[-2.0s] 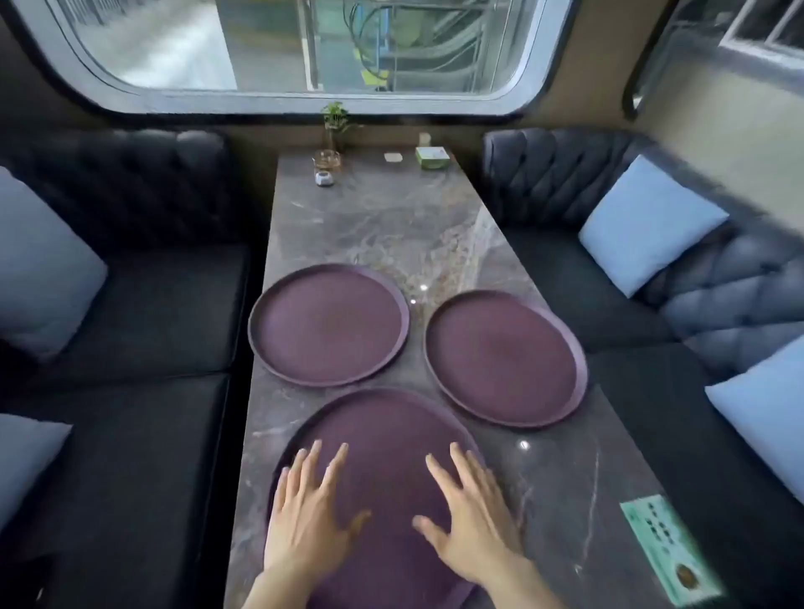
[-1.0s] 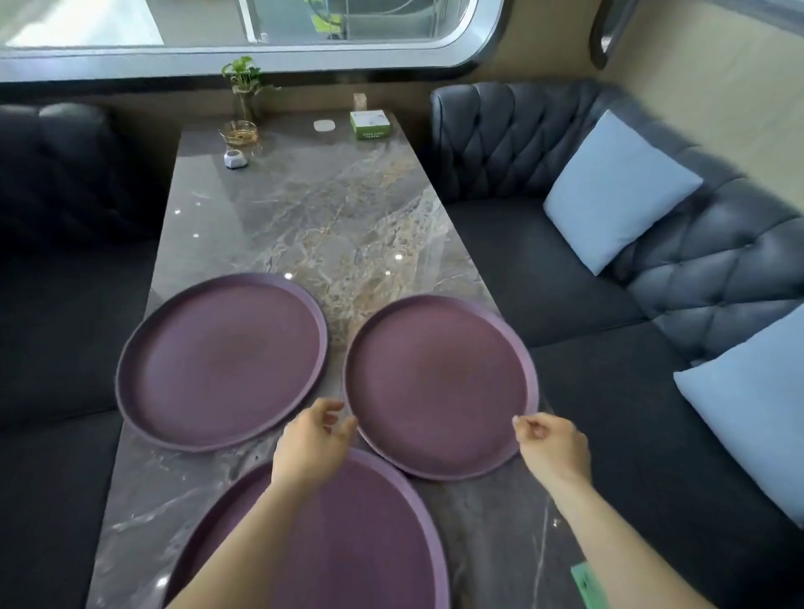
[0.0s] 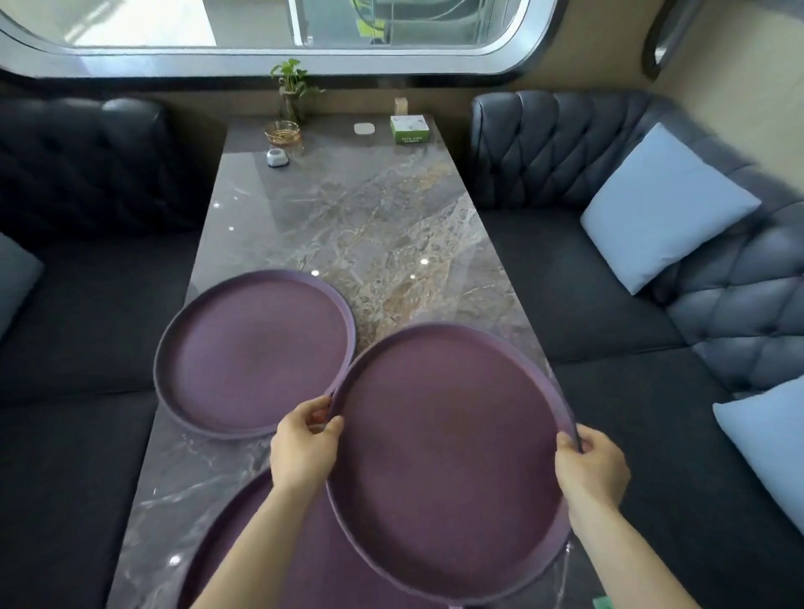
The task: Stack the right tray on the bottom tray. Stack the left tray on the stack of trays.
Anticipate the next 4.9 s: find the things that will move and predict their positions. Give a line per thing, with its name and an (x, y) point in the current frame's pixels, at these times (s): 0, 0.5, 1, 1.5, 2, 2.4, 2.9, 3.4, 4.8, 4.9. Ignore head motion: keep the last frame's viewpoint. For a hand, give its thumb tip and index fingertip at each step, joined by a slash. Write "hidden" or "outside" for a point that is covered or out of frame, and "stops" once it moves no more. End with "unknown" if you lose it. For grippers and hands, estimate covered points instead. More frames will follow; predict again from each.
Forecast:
round purple tray: (452, 462) (341, 572) (347, 573) (355, 569) (361, 558) (363, 557) (363, 557) (363, 557) hidden hidden
round purple tray: (255, 353) (255, 353) (255, 353) (255, 353) (255, 353) (255, 353) (258, 353) (281, 412) outside outside
left hand: (338, 419)/(329, 400) (185, 585)/(185, 556) (173, 599)/(182, 564) (177, 592)/(180, 566) (192, 583)/(170, 563) (182, 421)/(164, 426) (191, 404)/(174, 394) (158, 482)/(147, 441) outside outside
right hand: (564, 435)/(571, 430) (463, 588)/(462, 569) (460, 596)/(461, 569) (459, 597)/(454, 589) (451, 581)/(449, 581) (391, 385)/(396, 395) (328, 330)/(355, 313) (392, 389)/(398, 388) outside outside

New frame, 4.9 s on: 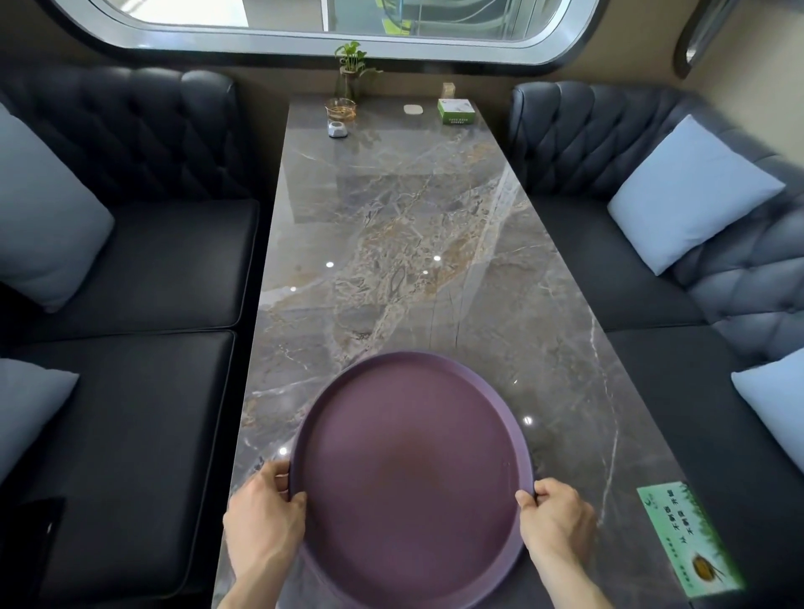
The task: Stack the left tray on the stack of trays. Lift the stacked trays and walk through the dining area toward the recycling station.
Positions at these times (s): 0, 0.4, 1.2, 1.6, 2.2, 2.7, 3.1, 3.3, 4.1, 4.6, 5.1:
round purple tray: (411, 478) (412, 479) (412, 480) (408, 467) (353, 289) (266, 73) (265, 39) (318, 43) outside outside hidden
left hand: (304, 499)/(300, 470) (302, 497)/(298, 470) (301, 494)/(289, 477) (316, 453)/(291, 450) (207, 265)/(157, 220) outside outside outside outside outside outside
right hand: (522, 498)/(528, 498) (523, 498)/(530, 503) (522, 497)/(533, 498) (504, 460)/(531, 461) (482, 253)/(521, 232) outside outside outside outside unknown

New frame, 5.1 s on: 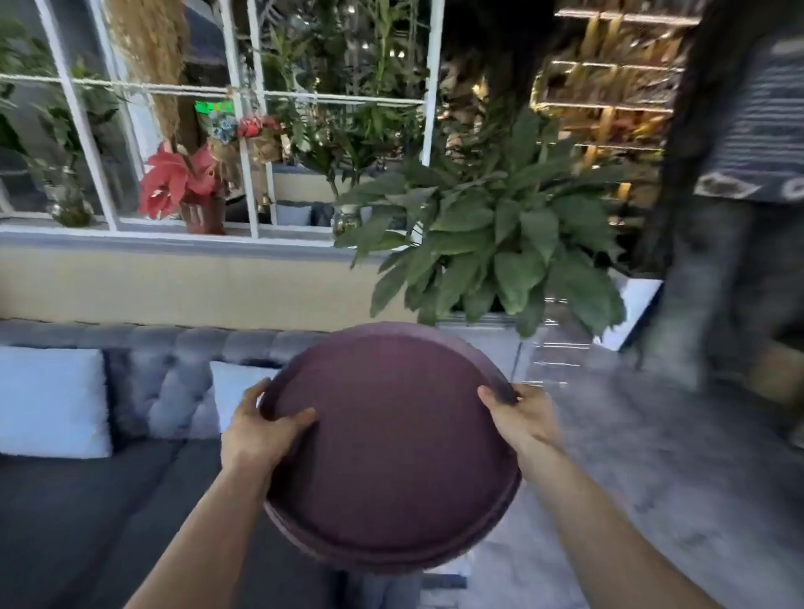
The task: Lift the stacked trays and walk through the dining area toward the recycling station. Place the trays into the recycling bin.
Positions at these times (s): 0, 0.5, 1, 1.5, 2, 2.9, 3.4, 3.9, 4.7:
round purple tray: (389, 439) outside hidden hidden outside outside outside outside outside
left hand: (315, 411)/(271, 381) (764, 503)/(699, 433) outside outside outside outside outside outside outside
right hand: (480, 384)/(490, 398) outside unknown

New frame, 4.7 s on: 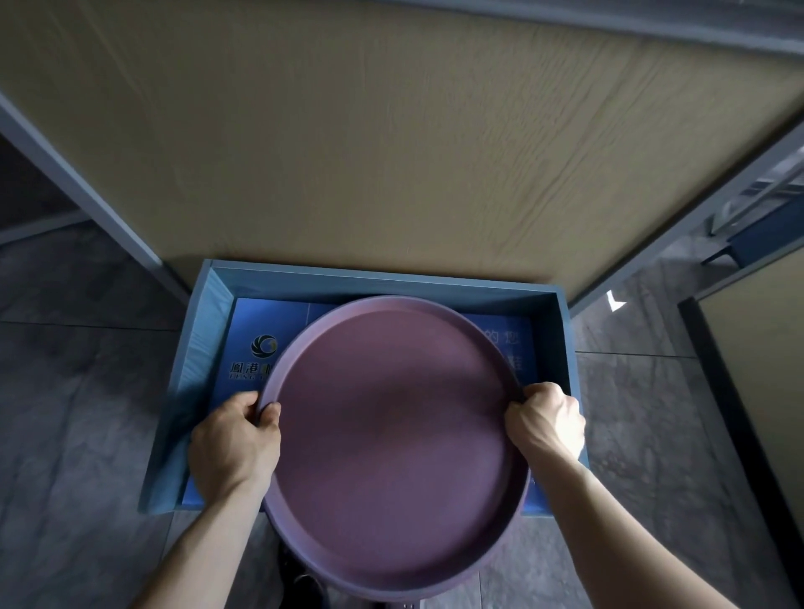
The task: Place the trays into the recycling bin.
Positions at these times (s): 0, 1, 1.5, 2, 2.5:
left hand: (273, 402)/(267, 409) (277, 403)/(263, 398) (301, 398)/(256, 382) (332, 426)/(249, 380) (346, 433)/(267, 360)
right hand: (523, 411)/(516, 400) (516, 409)/(512, 407) (498, 411)/(533, 397) (445, 416)/(521, 379) (440, 419)/(496, 366)

